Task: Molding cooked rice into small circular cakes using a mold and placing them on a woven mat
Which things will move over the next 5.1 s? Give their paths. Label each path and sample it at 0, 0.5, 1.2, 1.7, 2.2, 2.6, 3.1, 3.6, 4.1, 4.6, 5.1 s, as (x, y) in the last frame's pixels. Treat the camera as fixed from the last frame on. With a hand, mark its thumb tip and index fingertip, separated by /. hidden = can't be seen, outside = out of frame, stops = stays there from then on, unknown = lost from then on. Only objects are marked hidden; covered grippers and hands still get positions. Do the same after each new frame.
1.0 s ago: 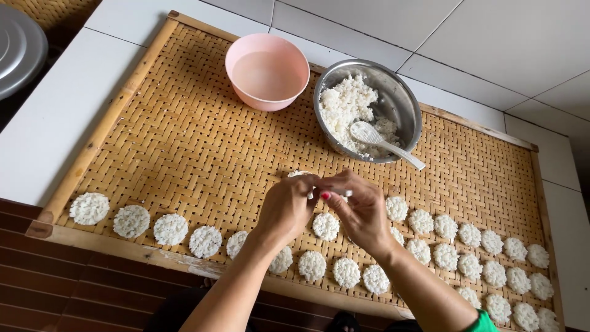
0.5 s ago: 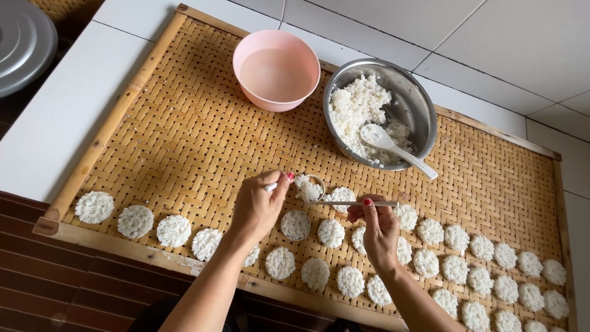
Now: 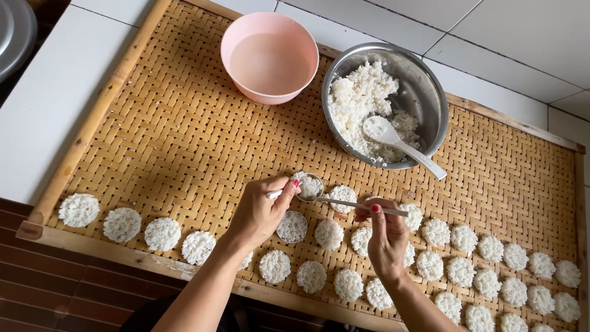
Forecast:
small white plastic spoon: (277, 193) (278, 195) (290, 207) (273, 195) (271, 193) (271, 194) (272, 194) (273, 195) (275, 195) (281, 197) (282, 198)
thin metal utensil: (360, 206) (368, 209) (357, 202) (340, 206) (340, 209) (339, 213) (336, 213) (334, 211) (350, 213) (343, 215) (338, 210)
left hand: (297, 186)/(297, 193) (303, 188)/(302, 199) (308, 198)/(306, 213) (293, 186)/(292, 202) (290, 187)/(285, 199) (291, 188)/(291, 196) (291, 190)/(288, 199) (292, 187)/(290, 196) (293, 184)/(295, 198) (297, 188)/(299, 200) (297, 189)/(298, 200)
right hand: (372, 208)/(363, 204) (381, 213)/(370, 211) (373, 203)/(359, 201) (350, 212)/(341, 207) (344, 215)/(340, 208) (343, 217)/(338, 213) (340, 218)/(335, 215) (339, 217)/(334, 212) (358, 216)/(348, 213) (351, 217)/(343, 216) (343, 218)/(335, 213)

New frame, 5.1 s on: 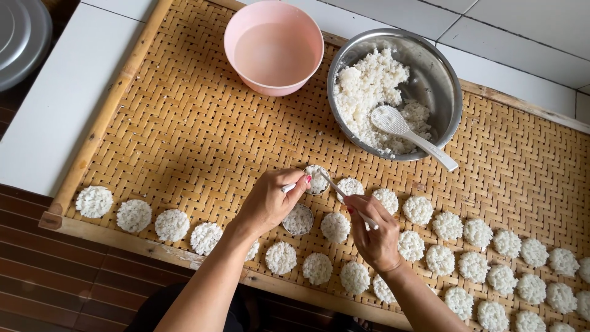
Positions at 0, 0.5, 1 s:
small white plastic spoon: (291, 186) (283, 181) (281, 180)

